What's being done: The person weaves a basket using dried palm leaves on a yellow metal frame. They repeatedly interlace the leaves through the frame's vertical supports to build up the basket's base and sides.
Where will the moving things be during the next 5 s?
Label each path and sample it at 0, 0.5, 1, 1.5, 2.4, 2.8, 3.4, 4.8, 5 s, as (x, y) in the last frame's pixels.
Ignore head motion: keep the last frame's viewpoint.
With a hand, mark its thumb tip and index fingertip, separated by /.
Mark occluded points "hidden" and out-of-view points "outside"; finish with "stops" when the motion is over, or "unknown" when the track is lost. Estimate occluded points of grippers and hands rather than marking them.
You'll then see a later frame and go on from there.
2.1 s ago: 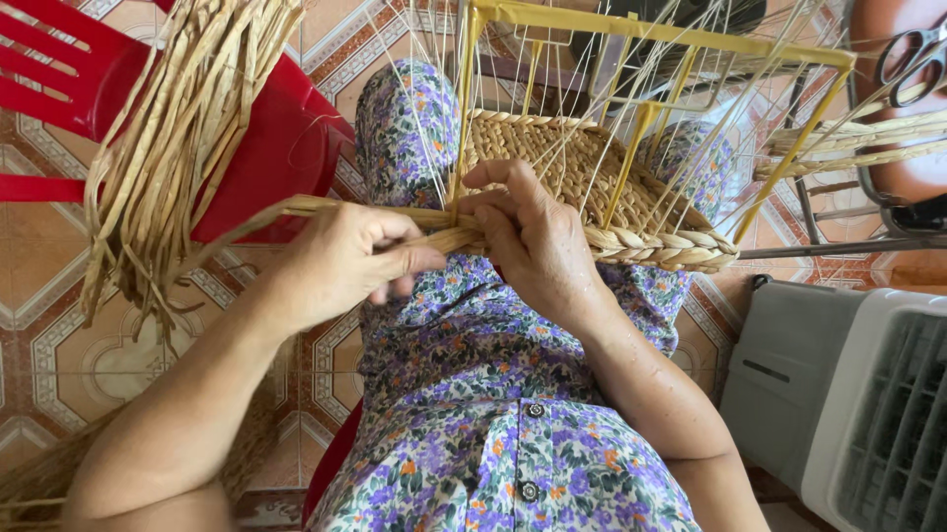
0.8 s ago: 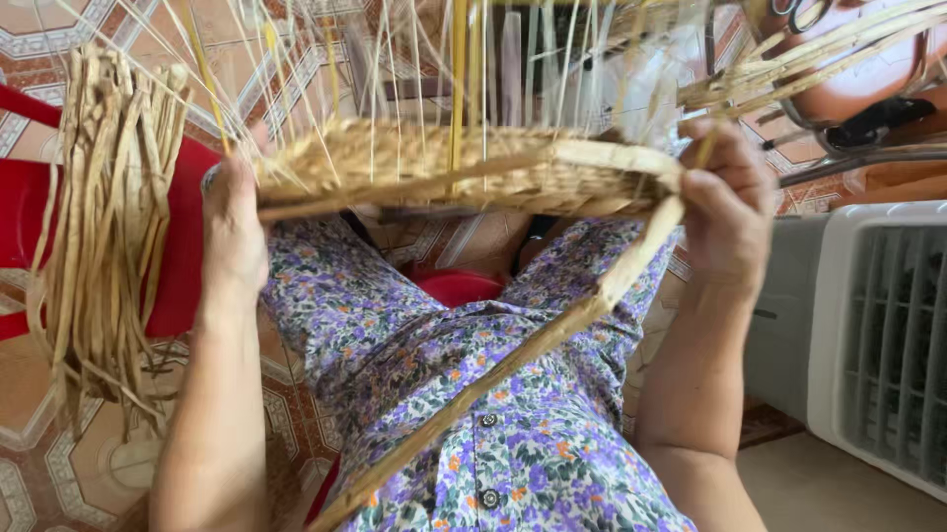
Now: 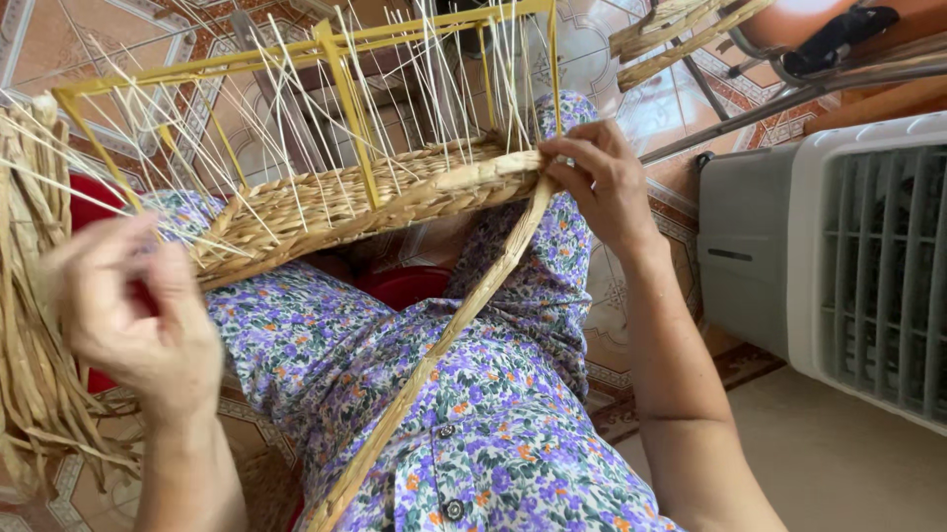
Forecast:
woven basket on yellow metal frame: (355, 170) (341, 172) (341, 176) (333, 178) (331, 174) (332, 179) (333, 179) (339, 172) (339, 171)
left hand: (158, 239)/(149, 221) (520, 182)/(511, 190) (518, 165)/(541, 153) (506, 186)/(497, 176) (489, 189)/(490, 200) (480, 167)/(496, 164) (518, 152)/(501, 168) (477, 183)/(480, 173) (478, 174)/(474, 166)
right hand: (551, 167)/(547, 142) (543, 170)/(548, 155) (540, 165)/(536, 156) (532, 188)/(523, 174) (527, 189)/(519, 159) (514, 164)/(515, 160) (528, 156)/(522, 152) (512, 152)/(517, 147) (513, 167)/(504, 148)

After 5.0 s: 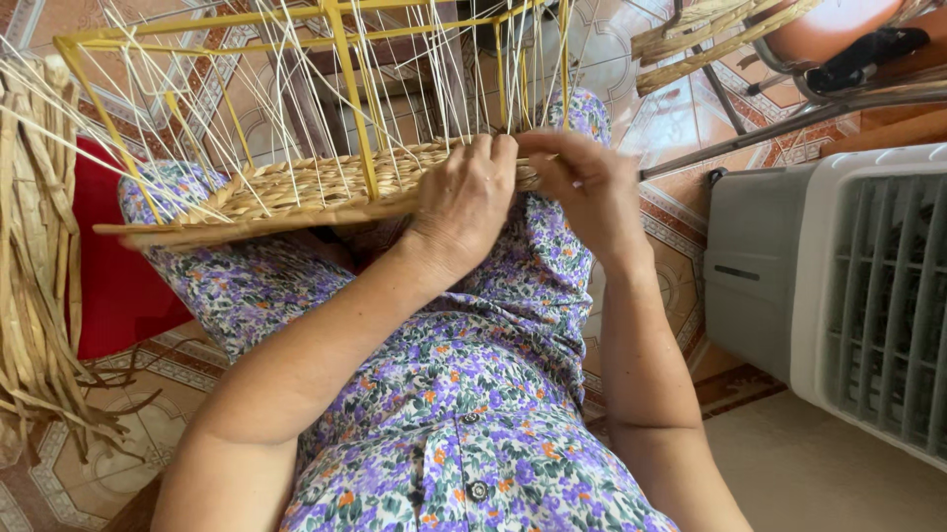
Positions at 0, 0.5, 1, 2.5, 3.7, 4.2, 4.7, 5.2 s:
left hand: (497, 164)/(494, 156) (504, 155)/(514, 148) (452, 177)/(452, 163) (459, 168)/(449, 130) (444, 190)/(440, 175) (459, 144)/(471, 133) (405, 201)/(396, 193) (413, 189)/(406, 178)
right hand: (535, 159)/(528, 139) (525, 159)/(528, 153) (516, 172)/(499, 160) (489, 175)/(469, 157) (470, 189)/(462, 153) (480, 159)/(478, 148) (464, 154)/(466, 152) (440, 194)/(430, 159)

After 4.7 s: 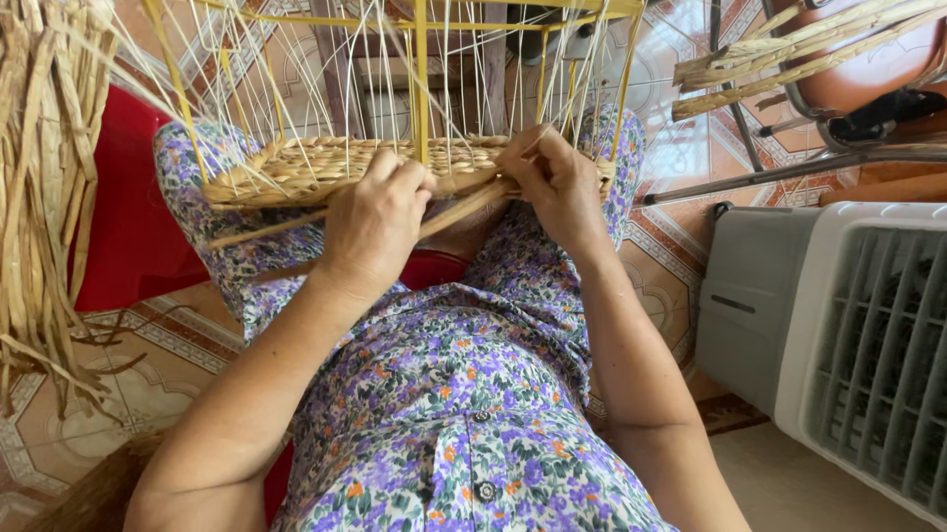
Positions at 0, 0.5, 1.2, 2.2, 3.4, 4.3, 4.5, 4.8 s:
left hand: (442, 195)/(434, 186) (455, 184)/(449, 172) (501, 155)/(506, 156) (445, 167)/(422, 156) (411, 196)/(428, 176) (424, 140)/(417, 76) (428, 123)/(413, 81) (425, 142)/(407, 113)
right hand: (508, 156)/(510, 155) (482, 193)/(478, 157) (494, 163)/(489, 154) (458, 176)/(453, 157) (503, 131)/(513, 82) (451, 147)/(459, 136) (441, 162)/(449, 172) (446, 170)/(440, 156)

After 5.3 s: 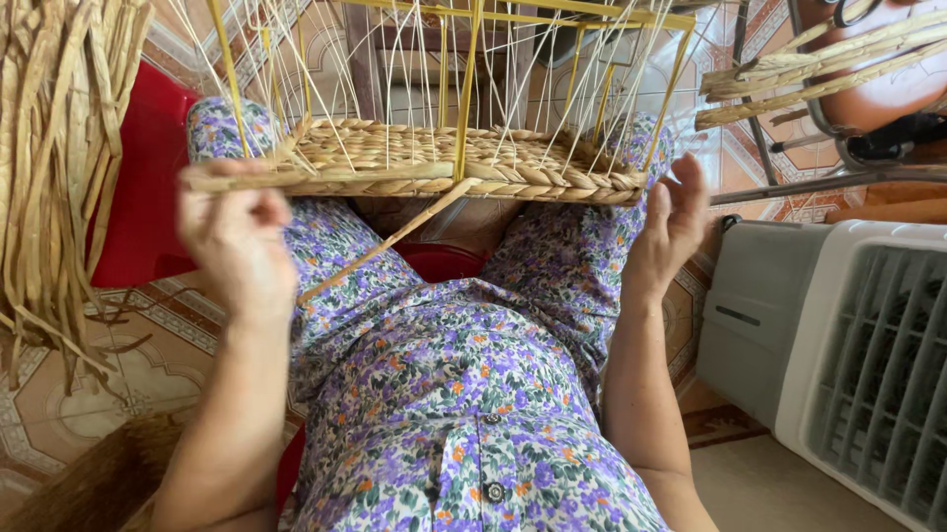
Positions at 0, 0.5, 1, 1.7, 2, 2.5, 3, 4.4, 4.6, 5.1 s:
woven basket on yellow metal frame: (456, 121) (480, 124) (484, 125) (474, 129) (476, 125) (480, 123) (475, 121) (473, 130) stops
left hand: (248, 183)/(232, 172) (324, 195)/(273, 147) (327, 205)/(284, 162) (468, 255)/(453, 183) (454, 191)/(464, 161) (418, 192)/(415, 185) (466, 155)/(470, 144) (446, 169)/(454, 152) (461, 200)/(453, 195) (402, 203)/(406, 187)
right hand: (657, 182)/(683, 154) (659, 163)/(660, 138) (653, 173)/(666, 144) (509, 200)/(519, 164) (520, 200)/(516, 153) (471, 190)/(464, 149) (484, 171)/(484, 162) (468, 172)/(467, 161) (455, 176)/(450, 162) (452, 161)/(457, 145)

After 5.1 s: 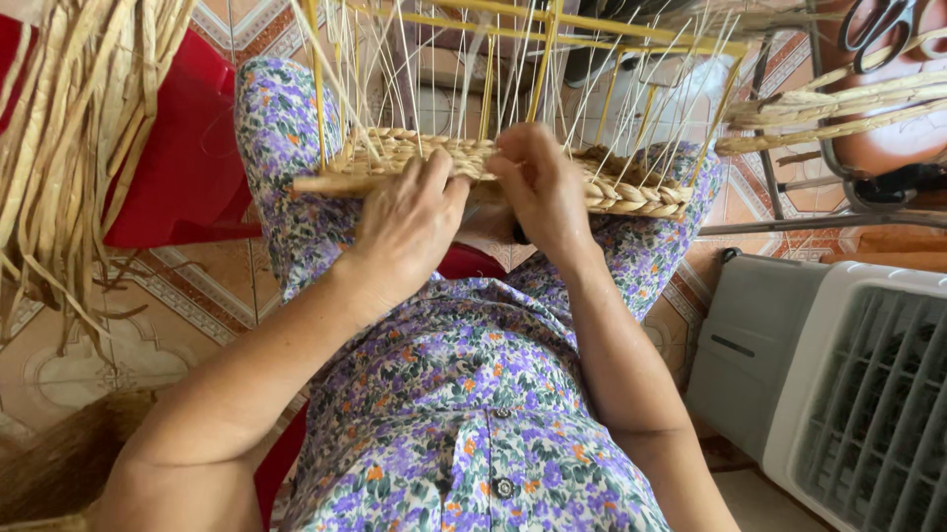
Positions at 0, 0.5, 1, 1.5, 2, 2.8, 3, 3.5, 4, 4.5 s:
woven basket on yellow metal frame: (518, 133) (518, 136) (520, 136) (522, 142) (512, 129) (531, 132) (521, 133) (522, 141) (522, 141) (537, 141)
dried palm leaf strip: hidden hidden hidden hidden hidden hidden hidden (399, 184) (412, 211) (307, 205)
dried palm leaf strip: hidden hidden hidden hidden hidden hidden (44, 75) (268, 229) (20, 150) (134, 179)
left hand: (443, 197)/(448, 181) (468, 158)/(443, 157) (472, 208)/(476, 196) (385, 198)/(388, 193) (89, 91)/(57, 91) (77, 95)/(42, 84) (74, 77)/(52, 76) (301, 255)/(308, 233) (109, 84)/(35, 22) (456, 194)/(450, 176)
right hand: (495, 162)/(503, 147) (471, 170)/(472, 160) (470, 175)/(469, 164) (472, 181)/(477, 176) (565, 217)/(558, 208) (554, 222)/(545, 214) (555, 220)/(545, 208) (481, 137)/(464, 119) (537, 195)/(549, 183) (520, 184)/(520, 155)

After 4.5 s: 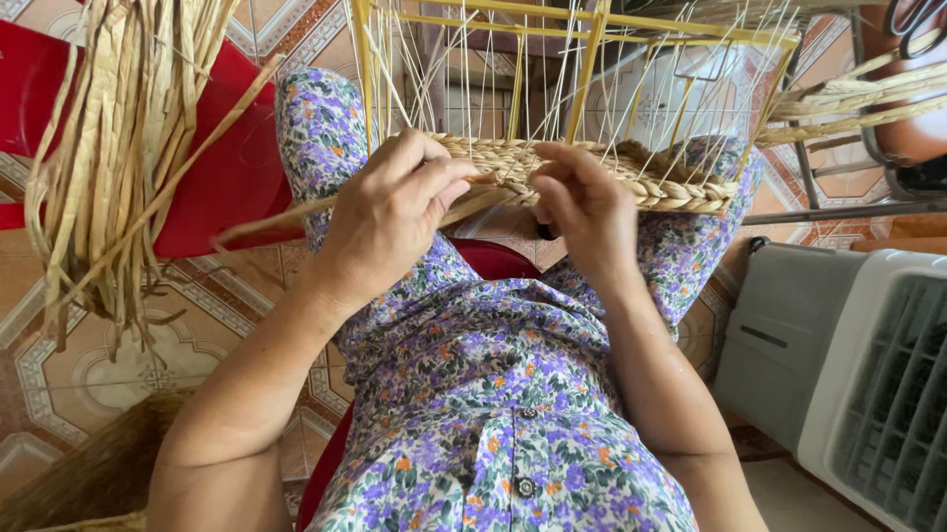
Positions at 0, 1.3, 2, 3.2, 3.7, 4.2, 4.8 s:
dried palm leaf strip: (333, 204) (367, 184) (375, 182) (376, 184) (277, 153) (418, 94) (279, 224)
left hand: (476, 189)/(470, 172) (498, 189)/(482, 183) (451, 194)/(448, 191) (434, 197)/(446, 181) (427, 184)/(405, 160) (444, 138)/(450, 162) (396, 185)/(380, 184)
right hand: (538, 178)/(537, 149) (504, 221)/(516, 211) (471, 206)/(477, 173) (464, 162)/(471, 155) (442, 179)/(442, 169) (463, 166)/(465, 157) (453, 162)/(462, 156)

